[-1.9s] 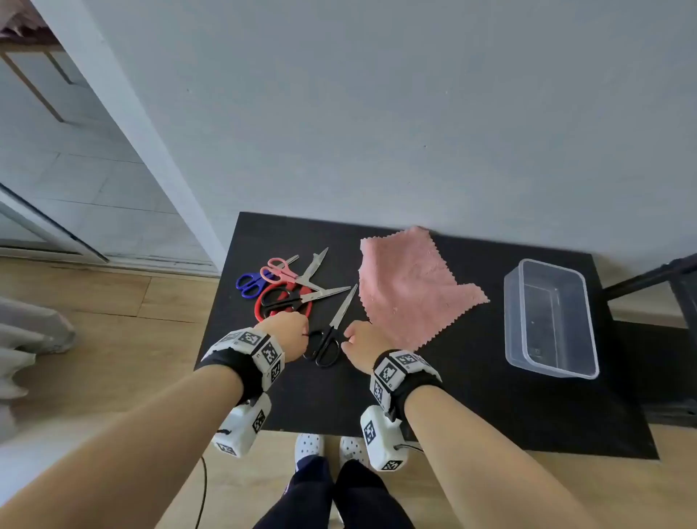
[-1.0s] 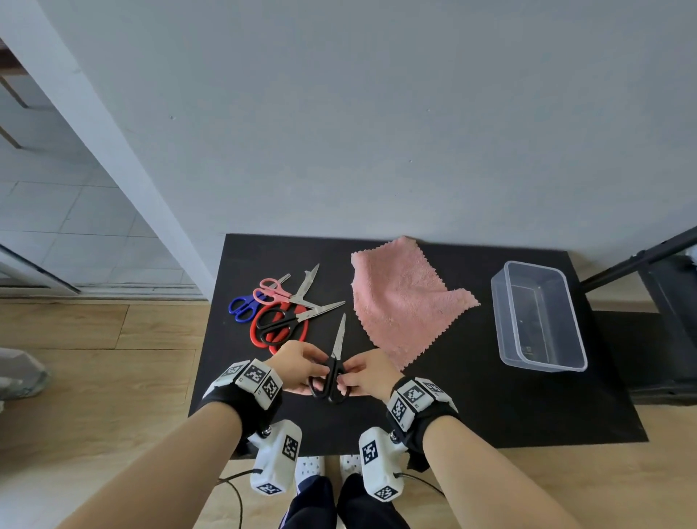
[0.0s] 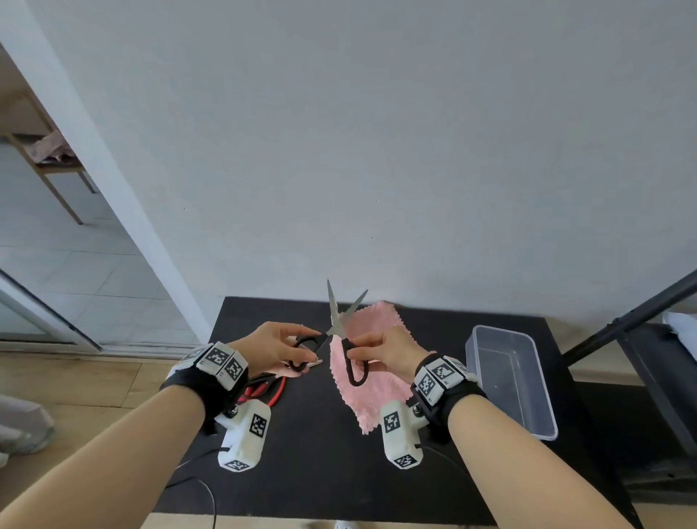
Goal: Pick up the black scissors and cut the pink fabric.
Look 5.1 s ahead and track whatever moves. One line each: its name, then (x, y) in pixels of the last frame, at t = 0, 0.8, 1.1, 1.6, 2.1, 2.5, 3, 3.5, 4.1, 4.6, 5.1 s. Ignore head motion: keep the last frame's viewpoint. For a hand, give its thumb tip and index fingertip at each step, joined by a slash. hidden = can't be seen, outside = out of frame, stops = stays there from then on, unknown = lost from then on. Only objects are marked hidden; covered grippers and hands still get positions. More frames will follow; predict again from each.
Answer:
black-handled scissors: (337, 329) (328, 312) (327, 318) (328, 348) (322, 386) (316, 385) (325, 358) (334, 332) (337, 320) (331, 313) (333, 310)
pink and green cloth: (370, 365) (370, 365) (370, 365) (370, 365) (378, 356) (376, 352) (365, 345) (368, 360) (372, 363) (371, 359) (372, 346)
left hand: (317, 359)/(324, 340) (321, 306)/(324, 307) (323, 316)/(326, 315) (326, 344)/(329, 341) (324, 387)/(322, 384) (317, 385)/(317, 382) (328, 362)/(327, 358) (336, 334)/(333, 332) (339, 321)/(336, 321) (331, 316)/(327, 314) (332, 314)/(330, 313)
right hand: (348, 356)/(344, 347) (336, 333)/(335, 323) (338, 344)/(336, 337) (373, 393)/(377, 389) (365, 432)/(363, 412) (369, 407)/(367, 412) (376, 350)/(374, 355) (355, 317)/(354, 331) (342, 323)/(343, 324) (364, 323)/(365, 331) (364, 307)/(362, 307)

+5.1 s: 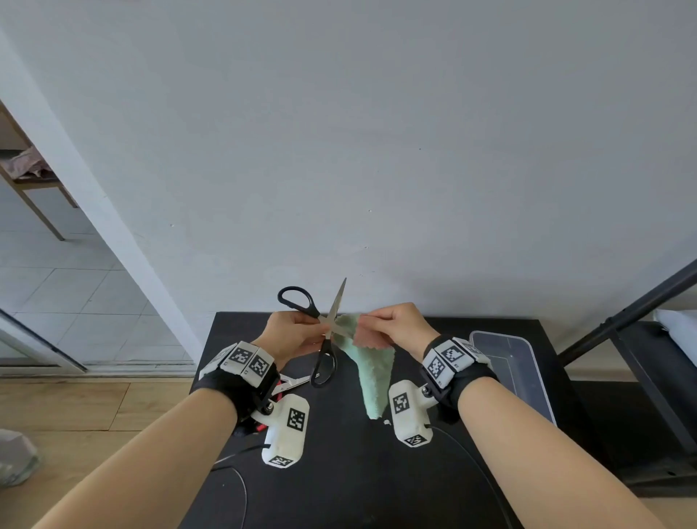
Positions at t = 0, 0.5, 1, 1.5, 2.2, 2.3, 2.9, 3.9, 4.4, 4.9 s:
black-handled scissors: (329, 324) (332, 324) (304, 323) (308, 340) (325, 341) (325, 342) (331, 338) (324, 332) stops
pink and green cloth: (370, 360) (359, 375) (366, 372) (372, 363) (337, 389) (336, 391) (339, 390) (327, 373) (330, 385) (331, 366)
left hand: (328, 328)/(325, 326) (331, 329)/(327, 327) (304, 328)/(301, 327) (308, 343)/(308, 341) (332, 350)/(326, 352) (334, 346)/(326, 351) (330, 343)/(328, 344) (332, 335)/(321, 343) (328, 345)/(322, 347) (323, 340)/(318, 344)
right hand: (360, 320)/(358, 319) (344, 332)/(344, 332) (367, 335)/(366, 334) (381, 313)/(380, 314) (328, 343)/(328, 340) (328, 348)/(329, 341) (339, 343)/(340, 342) (331, 342)/(331, 335) (332, 341)/(335, 344) (328, 325)/(336, 337)

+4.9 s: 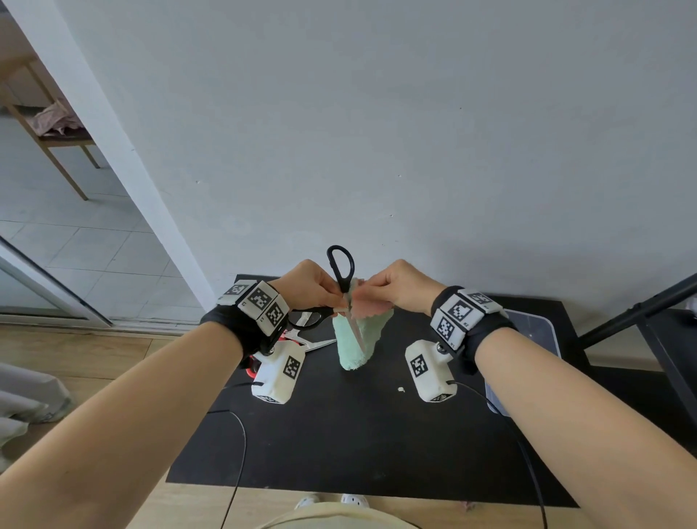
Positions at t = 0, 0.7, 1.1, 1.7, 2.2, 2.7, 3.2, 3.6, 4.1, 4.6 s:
black-handled scissors: (347, 302) (349, 305) (350, 307) (334, 301) (346, 302) (347, 305) (333, 305) (332, 289) (344, 283) (345, 289)
pink and green cloth: (359, 326) (350, 340) (353, 341) (372, 322) (356, 334) (363, 355) (377, 348) (369, 323) (353, 323) (357, 329)
left hand: (346, 305)/(341, 308) (346, 306)/(341, 310) (350, 308)/(344, 311) (332, 299)/(332, 302) (344, 301)/(340, 304) (347, 306)/(345, 308) (330, 304)/(329, 308) (330, 288)/(329, 291) (348, 283)/(343, 286) (348, 291)/(345, 294)
right hand: (352, 289)/(360, 301) (349, 311)/(353, 308) (354, 309)/(357, 304) (394, 276)/(395, 285) (355, 296)/(350, 292) (359, 305)/(357, 304) (397, 304)/(394, 305) (381, 292)/(377, 290) (355, 285)/(350, 283) (362, 292)/(360, 288)

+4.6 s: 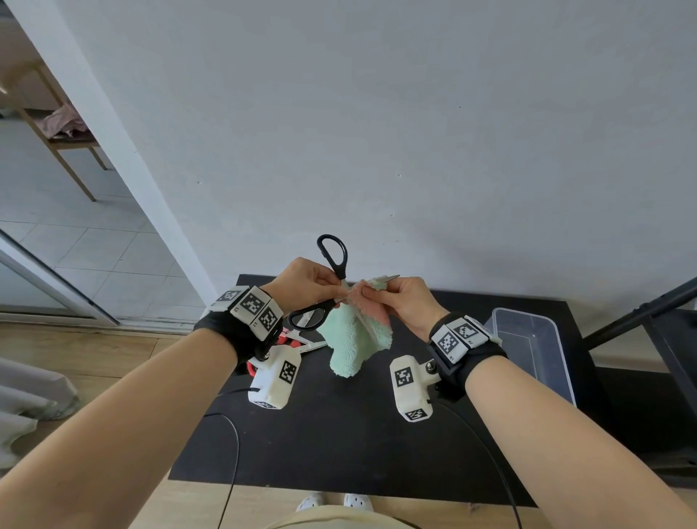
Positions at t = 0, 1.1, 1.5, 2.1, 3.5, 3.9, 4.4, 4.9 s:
black-handled scissors: (344, 289) (348, 287) (346, 285) (319, 284) (323, 256) (324, 268) (338, 269) (342, 267)
pink and green cloth: (356, 328) (348, 332) (360, 321) (388, 316) (389, 313) (386, 318) (358, 312) (346, 324)
left hand: (347, 290)/(344, 294) (351, 286)/(347, 287) (346, 286)/(342, 289) (321, 283)/(324, 289) (292, 270)/(322, 256) (321, 276)/(321, 268) (337, 276)/(330, 262) (341, 275)/(338, 265)
right hand: (361, 292)/(359, 288) (360, 293)/(357, 287) (372, 278)/(366, 277) (405, 275)/(399, 277) (405, 277)/(400, 280) (401, 281)/(392, 285) (377, 268)/(368, 273) (349, 287)/(348, 282)

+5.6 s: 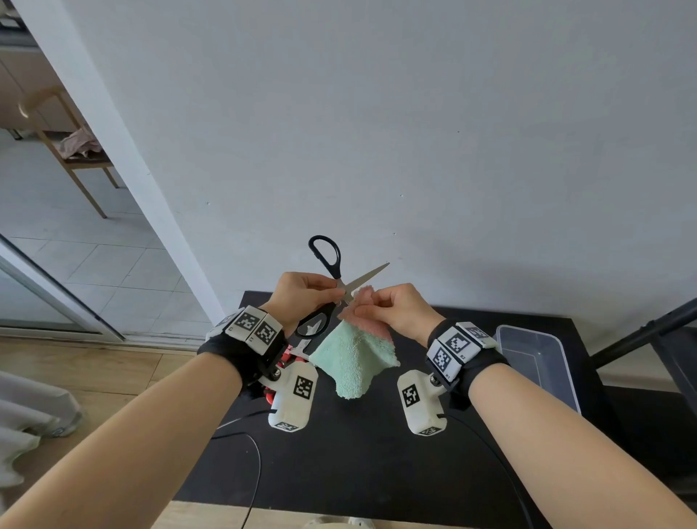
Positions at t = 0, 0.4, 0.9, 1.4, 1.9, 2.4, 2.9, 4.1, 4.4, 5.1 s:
black-handled scissors: (344, 290) (319, 277) (338, 282) (343, 288) (331, 276) (344, 285) (322, 288) (338, 327) (330, 328) (338, 301)
pink and green cloth: (355, 350) (367, 356) (357, 317) (355, 346) (366, 337) (342, 343) (367, 348) (357, 373) (368, 367) (347, 342)
left hand: (344, 292)/(341, 289) (320, 278)/(316, 276) (338, 287)/(336, 283) (343, 293)/(339, 291) (331, 280)/(327, 276) (348, 288)/(340, 284) (322, 290)/(320, 289) (338, 329)/(335, 326) (330, 331)/(327, 333) (340, 306)/(335, 302)
right hand: (354, 309)/(358, 311) (378, 326)/(380, 326) (357, 294)/(361, 299) (352, 299)/(364, 310) (374, 294)/(377, 301) (350, 293)/(356, 300) (378, 320)/(387, 324) (358, 329)/(361, 329) (371, 325)/(372, 323) (361, 306)/(358, 309)

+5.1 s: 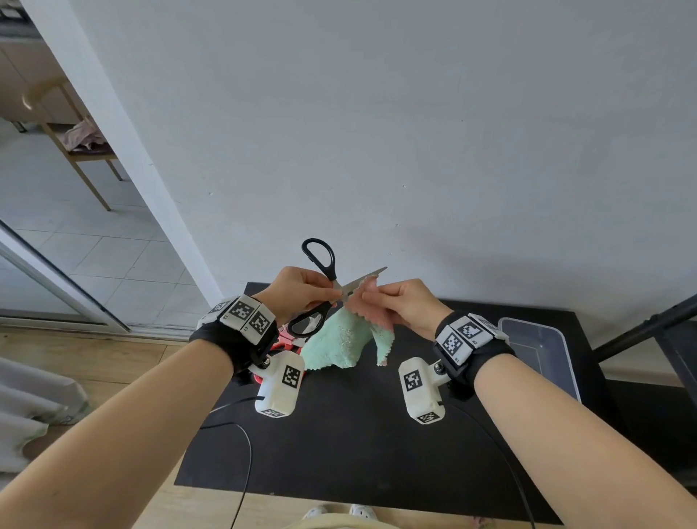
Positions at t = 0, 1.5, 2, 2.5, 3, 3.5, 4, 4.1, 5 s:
black-handled scissors: (340, 291) (326, 276) (335, 258) (352, 250) (360, 263) (375, 265) (370, 276) (372, 276) (402, 341)
pink and green cloth: (348, 333) (370, 359) (368, 354) (357, 359) stops
left hand: (341, 296)/(336, 293) (329, 279)/(325, 273) (338, 262)/(330, 258) (353, 256)/(350, 257) (319, 228)/(336, 247) (336, 271)/(349, 272) (340, 288)/(351, 286) (342, 291)/(354, 289) (369, 338)/(375, 335)
right hand: (363, 297)/(360, 300) (386, 323)/(397, 334) (378, 312)/(385, 327) (349, 284)/(347, 284) (358, 302)/(355, 298) (374, 294)/(371, 290) (373, 297)/(371, 291) (374, 296)/(372, 291) (399, 352)/(405, 341)

